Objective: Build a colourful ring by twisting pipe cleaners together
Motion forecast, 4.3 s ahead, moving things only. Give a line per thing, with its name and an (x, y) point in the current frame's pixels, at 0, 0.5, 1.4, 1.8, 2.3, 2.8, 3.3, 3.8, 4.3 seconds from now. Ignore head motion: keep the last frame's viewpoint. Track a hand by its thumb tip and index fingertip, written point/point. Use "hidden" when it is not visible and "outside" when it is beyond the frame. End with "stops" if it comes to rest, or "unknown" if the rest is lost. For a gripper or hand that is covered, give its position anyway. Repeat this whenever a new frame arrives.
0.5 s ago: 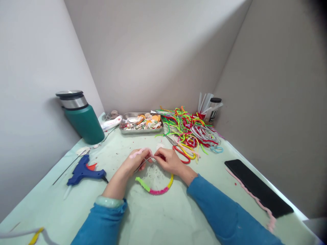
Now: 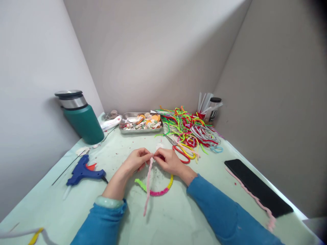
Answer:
multicoloured pipe cleaner ring: (155, 193) (155, 193) (155, 193) (154, 191) (155, 190) (154, 190) (154, 190) (155, 202) (155, 211)
pale pink pipe cleaner: (149, 182) (146, 186) (146, 183) (143, 178) (143, 142) (138, 150) (144, 140) (152, 148) (165, 155)
left hand: (155, 154)/(150, 157) (157, 157)/(152, 158) (155, 158)/(154, 157) (153, 156)/(155, 153) (152, 156)/(155, 148) (153, 156)/(150, 163) (154, 155)/(153, 160) (161, 161)/(159, 167) (168, 168)/(165, 174)
right hand: (156, 158)/(156, 160) (156, 158)/(155, 159) (156, 158)/(156, 159) (156, 156)/(156, 157) (156, 156)/(156, 158) (156, 156)/(156, 157) (156, 155)/(156, 157) (165, 144)/(162, 149) (164, 144)/(163, 151)

